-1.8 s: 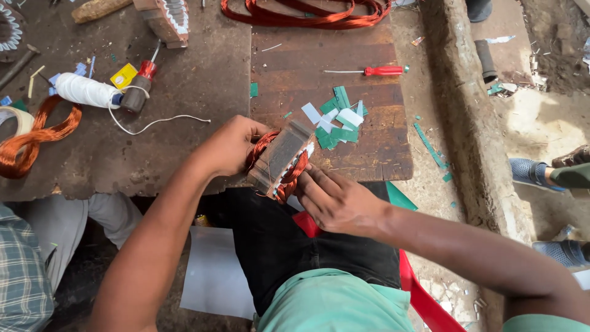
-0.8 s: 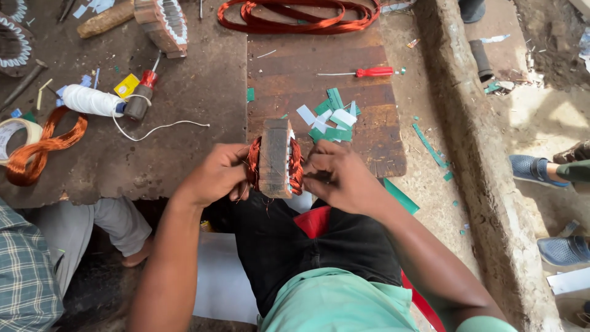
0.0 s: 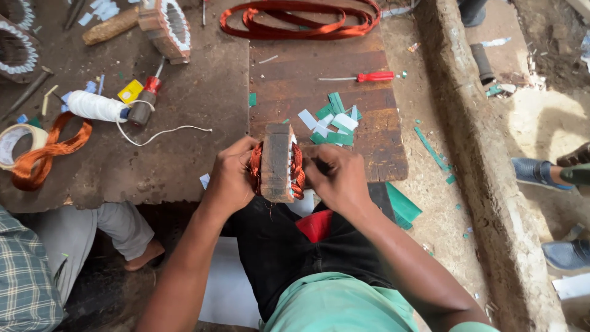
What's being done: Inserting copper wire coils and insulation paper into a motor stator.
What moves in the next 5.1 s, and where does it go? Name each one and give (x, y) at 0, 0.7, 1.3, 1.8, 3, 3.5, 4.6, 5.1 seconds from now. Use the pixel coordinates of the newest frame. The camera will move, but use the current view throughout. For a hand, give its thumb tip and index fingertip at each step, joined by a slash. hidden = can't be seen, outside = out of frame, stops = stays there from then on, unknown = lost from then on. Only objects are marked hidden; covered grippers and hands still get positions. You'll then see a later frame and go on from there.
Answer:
left hand: (272, 167)/(271, 152) (276, 167)/(273, 148) (271, 168)/(267, 137) (269, 170)/(269, 138) (305, 234)/(302, 221) (301, 227)/(300, 217) (276, 165)/(274, 138) (278, 166)/(274, 138)
right hand: (308, 163)/(305, 154) (302, 156)/(311, 154) (299, 159)/(314, 165) (309, 160)/(317, 154) (314, 230)/(316, 217) (319, 228)/(318, 220) (311, 168)/(308, 159) (305, 160)/(307, 157)

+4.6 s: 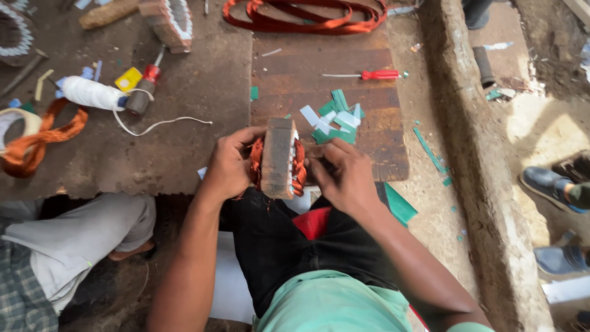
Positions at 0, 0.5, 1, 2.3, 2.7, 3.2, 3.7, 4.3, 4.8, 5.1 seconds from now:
steel motor stator with copper windings: (278, 158) (278, 157) (278, 154) (275, 150) (281, 149) (281, 153) (274, 150) (271, 154) (291, 148) (294, 152)
left hand: (276, 158)/(276, 131) (278, 159)/(277, 131) (272, 157)/(274, 129) (302, 132)/(296, 115) (309, 139)/(300, 112) (306, 139)/(299, 120) (298, 144)/(285, 118) (266, 151)/(244, 121) (311, 193)/(307, 178) (307, 184)/(307, 175)
right hand: (312, 162)/(310, 154) (307, 154)/(308, 152) (308, 150)/(308, 145) (305, 189)/(288, 172) (292, 182)/(292, 178) (312, 188)/(299, 175) (314, 168)/(307, 156) (309, 132)/(292, 151) (270, 130)/(311, 138) (257, 127)/(307, 134)

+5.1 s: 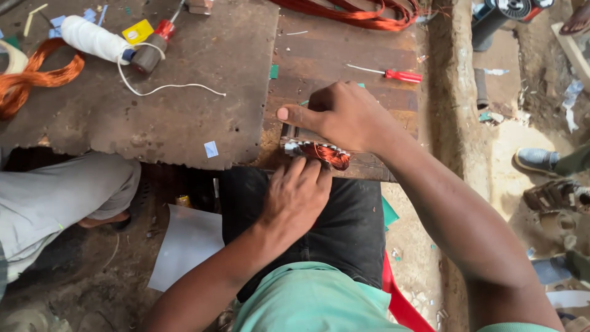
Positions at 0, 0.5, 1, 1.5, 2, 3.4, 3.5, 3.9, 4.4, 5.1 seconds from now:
steel motor stator with copper windings: (315, 145) (321, 146) (316, 151) (321, 134) (306, 137) (308, 139) (304, 135) (294, 137) (301, 140) (305, 140)
small red-handled screwdriver: (394, 74) (394, 74) (394, 74) (394, 74) (394, 74) (394, 74) (394, 74) (394, 74) (386, 74) (326, 182)
left hand: (319, 179)/(320, 170) (319, 189)/(333, 170) (314, 186)/(326, 173) (292, 177)/(302, 159) (306, 183)/(290, 164) (274, 173)/(262, 131) (229, 130)/(230, 90) (302, 121)/(293, 90) (297, 121)/(292, 127) (287, 122)/(274, 141)
right hand: (283, 113)/(328, 128) (285, 119)/(330, 133) (282, 120)/(326, 134) (347, 93)/(327, 114) (321, 186)/(322, 165) (317, 166)/(320, 150) (313, 154)/(309, 137) (322, 176)/(319, 163) (387, 87)/(394, 81) (333, 198)/(326, 174)

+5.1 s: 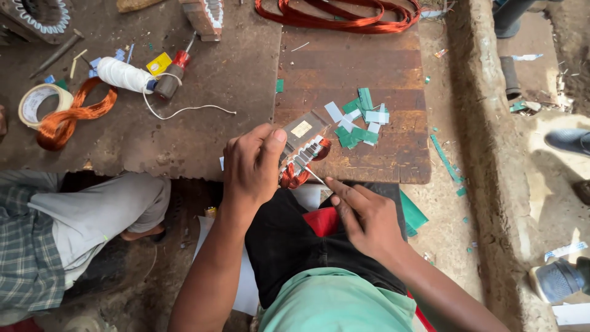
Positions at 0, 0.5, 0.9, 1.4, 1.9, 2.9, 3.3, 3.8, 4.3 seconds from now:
steel motor stator with copper windings: (301, 146) (297, 145) (296, 145) (298, 146) (298, 145) (304, 151) (303, 144) (309, 138) (310, 138)
small red-handled screwdriver: (327, 185) (320, 201) (322, 193) (323, 178) (305, 174) (309, 177) (337, 182) (331, 176) (315, 159)
left hand: (279, 131)/(274, 150) (275, 130)/(267, 155) (274, 131)/(264, 155) (274, 130)/(266, 153) (276, 130)/(271, 151) (283, 134)/(274, 156) (284, 122)/(278, 138) (299, 112)/(287, 136) (301, 112)/(284, 128)
right hand: (337, 201)/(329, 178) (303, 201)/(300, 172) (302, 200)/(301, 169) (334, 196)/(325, 171) (318, 193)/(308, 173) (318, 200)/(311, 180) (348, 200)/(344, 182) (342, 194)/(339, 175) (324, 181)/(320, 159)

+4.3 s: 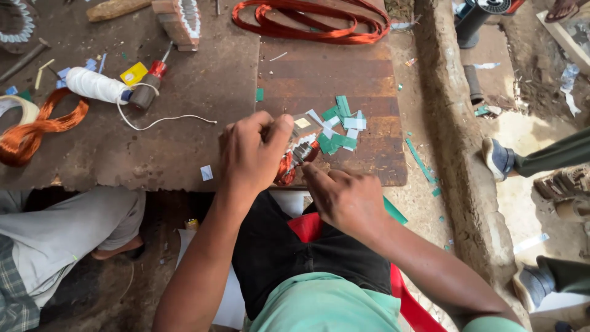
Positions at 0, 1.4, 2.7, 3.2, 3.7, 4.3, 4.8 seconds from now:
steel motor stator with copper windings: (297, 143) (276, 144) stops
small red-handled screwdriver: (302, 163) (348, 118) stops
long oval copper wire coil: (313, 24) (303, 10) hidden (324, 207) (292, 280) (363, 216) (364, 212)
left hand: (288, 116)/(271, 133) (264, 159)/(260, 168) (234, 175)/(221, 153) (317, 230)/(326, 215) (288, 240)/(309, 256) (292, 227)/(305, 242) (302, 241)/(314, 224)
right hand: (312, 185)/(307, 163) (346, 19)/(339, 13) unknown

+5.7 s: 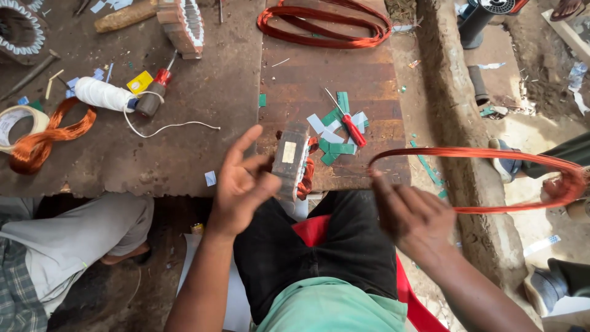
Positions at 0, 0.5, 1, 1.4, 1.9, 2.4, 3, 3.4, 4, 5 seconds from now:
long oval copper wire coil: (478, 180) (392, 137) (381, 146) (373, 152) (370, 163) (358, 163) (349, 157) stops
small white insulation paper strip: hidden hidden hidden hidden hidden hidden hidden (457, 140) (321, 235) (310, 169)
left hand: (274, 181)/(256, 128) (291, 181)/(296, 164) (284, 170)/(286, 161) (281, 170)/(284, 156) (283, 166)/(282, 158) (280, 166)/(272, 159) (277, 164)/(277, 149) (282, 226)/(275, 212) (316, 250)/(313, 236) (263, 160)/(268, 137)
right hand: (380, 188)/(375, 169) (316, 184)/(306, 166) (312, 176)/(317, 170) (312, 177)/(315, 169) (334, 193)/(315, 170) (328, 194)/(311, 168) (366, 113)/(402, 81) (481, 146)/(482, 157) (331, 252)/(329, 235) (321, 176)/(322, 167)

